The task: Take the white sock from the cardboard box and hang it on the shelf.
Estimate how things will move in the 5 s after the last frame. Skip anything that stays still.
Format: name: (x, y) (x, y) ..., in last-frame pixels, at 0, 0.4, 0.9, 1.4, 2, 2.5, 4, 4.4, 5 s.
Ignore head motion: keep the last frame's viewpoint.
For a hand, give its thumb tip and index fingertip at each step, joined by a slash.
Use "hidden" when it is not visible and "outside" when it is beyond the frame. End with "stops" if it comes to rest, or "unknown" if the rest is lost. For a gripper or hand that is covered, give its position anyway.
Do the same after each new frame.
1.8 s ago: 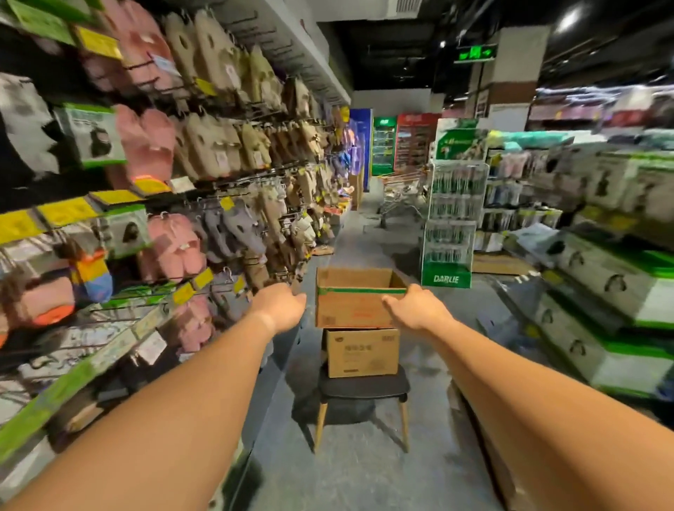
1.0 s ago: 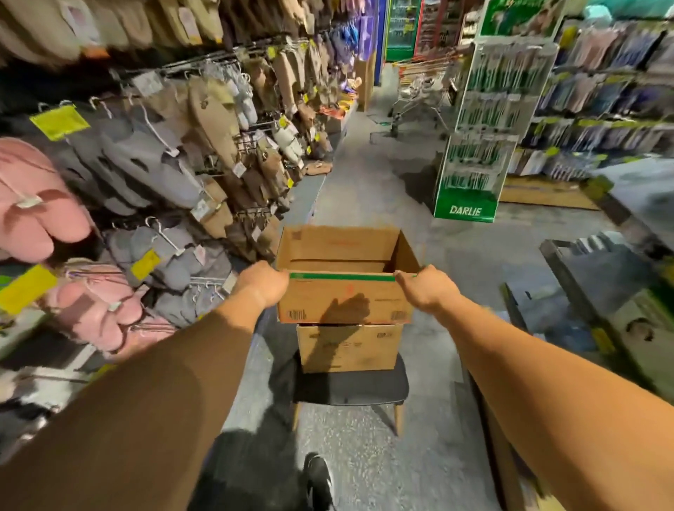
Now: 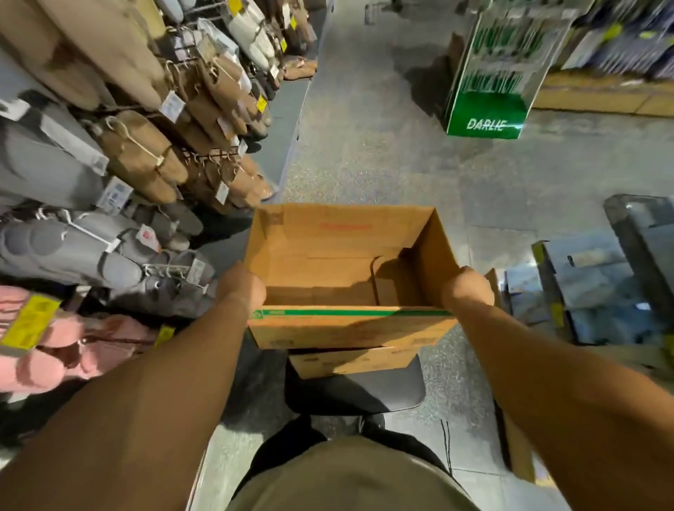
empty cardboard box with green tape: (350, 276) (420, 303) outside outside outside outside hidden hidden hidden
white sock pair with card tag: hidden hidden hidden hidden hidden hidden (403, 301) (384, 295) (388, 290)
left hand: (249, 279)/(246, 279) (305, 266)/(301, 252) (575, 479)/(564, 452) outside outside/(496, 504) outside (401, 302)/(385, 295) (394, 284)/(377, 290) (388, 298)/(382, 302)
right hand: (458, 289)/(458, 285) (547, 393)/(554, 388) outside outside outside outside (440, 318)/(442, 306) (402, 306)/(400, 299) (391, 315)/(392, 311)

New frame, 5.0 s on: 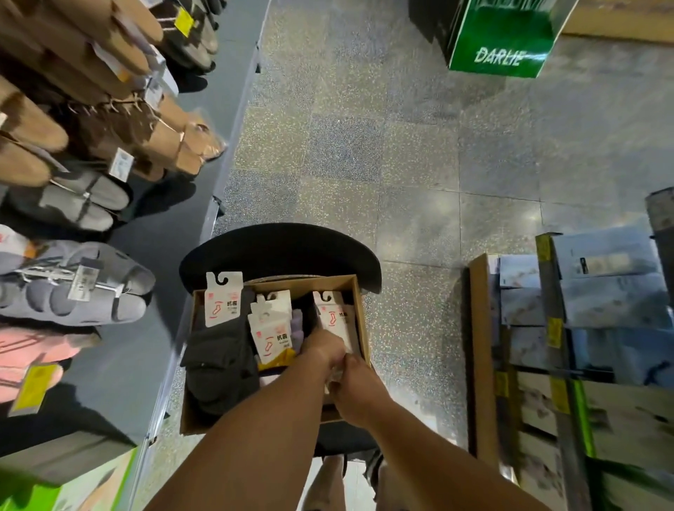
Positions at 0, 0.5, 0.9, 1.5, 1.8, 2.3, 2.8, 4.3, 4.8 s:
white sock pair with card tag: (335, 329) (336, 332) (320, 334) hidden hidden hidden hidden hidden hidden
left hand: (334, 340)/(329, 338) (341, 345)/(339, 337) (314, 326)/(324, 308) unknown
right hand: (330, 380)/(335, 366) (352, 364)/(349, 355) (318, 309)/(328, 311) unknown

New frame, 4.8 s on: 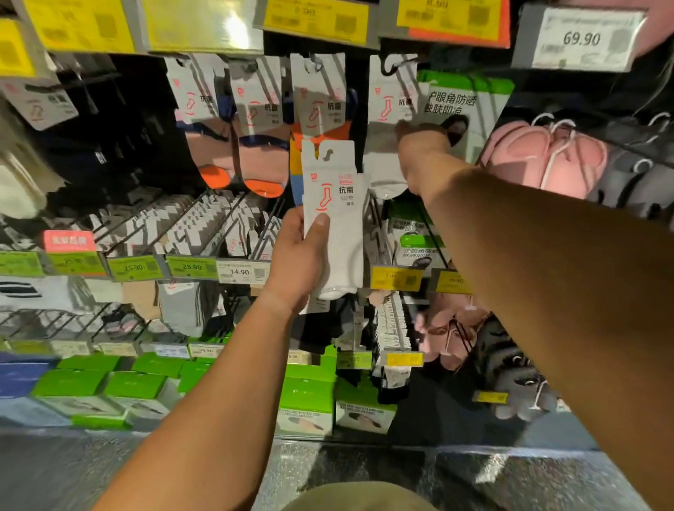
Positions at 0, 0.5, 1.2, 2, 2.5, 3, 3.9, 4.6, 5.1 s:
white sock pair with card tag: (391, 132) (393, 106) hidden hidden hidden hidden hidden hidden hidden
white sock pair with card tag: (335, 219) (385, 208) (407, 152) (397, 67) hidden hidden hidden hidden hidden
white sock pair with card tag: hidden (336, 195) (339, 218) (403, 177) (413, 150) (394, 137) hidden hidden hidden
left hand: (320, 219)/(320, 212) (341, 202)/(348, 197) (321, 211)/(333, 200) (383, 168)/(396, 169) (402, 126)/(407, 149) (378, 152)/(374, 178) outside outside outside
right hand: (412, 152)/(414, 130) (392, 201)/(391, 215) (423, 137)/(415, 159) (416, 171)/(414, 179) (435, 116)/(428, 144) (400, 145)/(406, 158) outside outside outside

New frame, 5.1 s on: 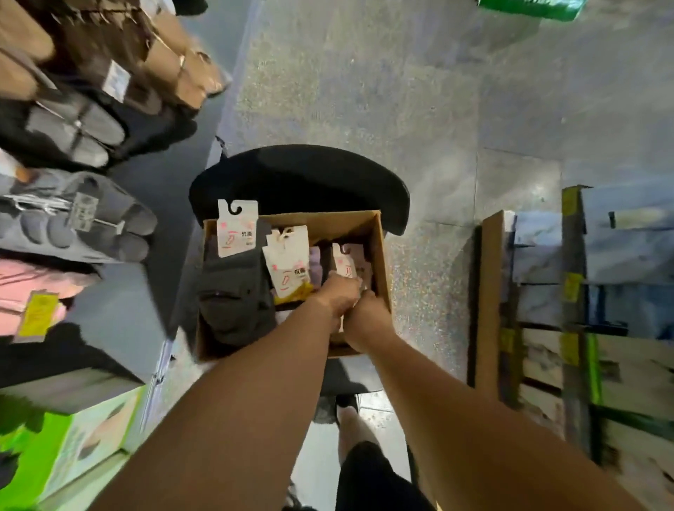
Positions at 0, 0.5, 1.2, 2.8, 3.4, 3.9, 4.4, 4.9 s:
left hand: (365, 280)/(353, 283) (347, 283)/(345, 285) (362, 285)/(354, 285) unknown
right hand: (352, 315)/(360, 298) (348, 305)/(353, 299) (348, 302)/(363, 295) unknown

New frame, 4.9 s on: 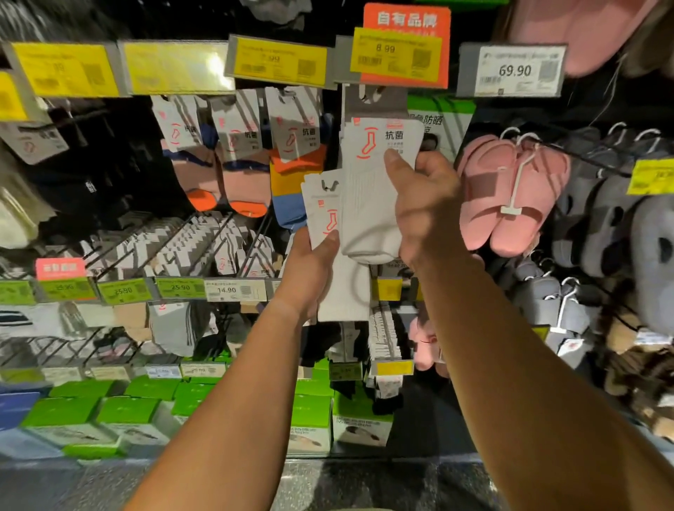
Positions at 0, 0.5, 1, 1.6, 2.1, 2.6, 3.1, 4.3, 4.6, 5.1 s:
white sock pair with card tag: (374, 177) (368, 157) (364, 145) hidden hidden hidden hidden hidden hidden hidden
white sock pair with card tag: (333, 251) (330, 253) (333, 251) (380, 177) (369, 164) (361, 135) (361, 135) hidden hidden hidden
white sock pair with card tag: hidden hidden hidden (323, 236) (319, 239) (325, 238) (367, 230) (366, 162) (367, 155) hidden
white sock pair with card tag: hidden hidden hidden hidden hidden hidden (318, 220) (313, 222) (315, 220) (379, 180)
left hand: (337, 234)/(332, 221) (329, 241)/(326, 226) (330, 242)/(319, 229) (308, 228)/(313, 217) (304, 229)/(309, 221) (314, 227)/(308, 220) (311, 220)/(313, 215) (300, 220)/(302, 212) (301, 216)/(302, 210) (360, 180)/(361, 178)
right hand: (384, 153)/(389, 176) (389, 162)/(391, 141) (343, 214)/(351, 230) (394, 162)/(398, 165) (380, 142)/(386, 142) (360, 195)/(370, 211) (370, 220)/(370, 219) (390, 161)/(402, 133) (389, 148)/(398, 159) (387, 191)/(388, 187)

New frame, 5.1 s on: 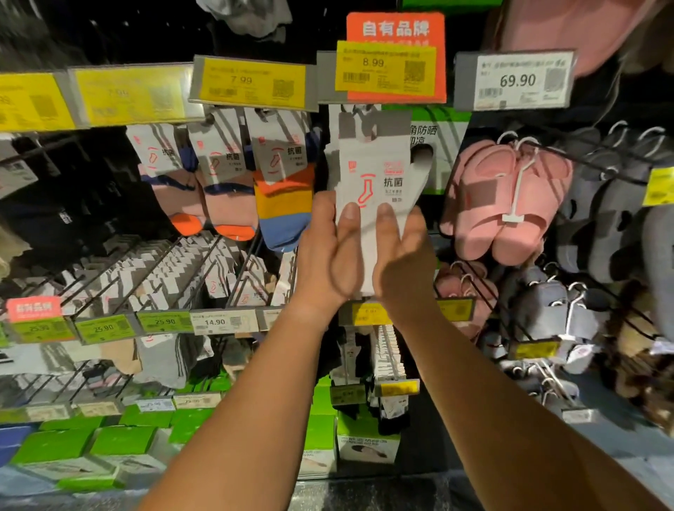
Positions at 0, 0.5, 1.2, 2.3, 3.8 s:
white sock pair with card tag: (372, 202) (373, 192) (356, 182) hidden hidden
left hand: (350, 204)/(352, 201) (352, 184)/(354, 181) (344, 184)/(336, 209) outside outside
right hand: (381, 214)/(382, 210) (385, 193)/(381, 191) (366, 175)/(376, 191) unknown

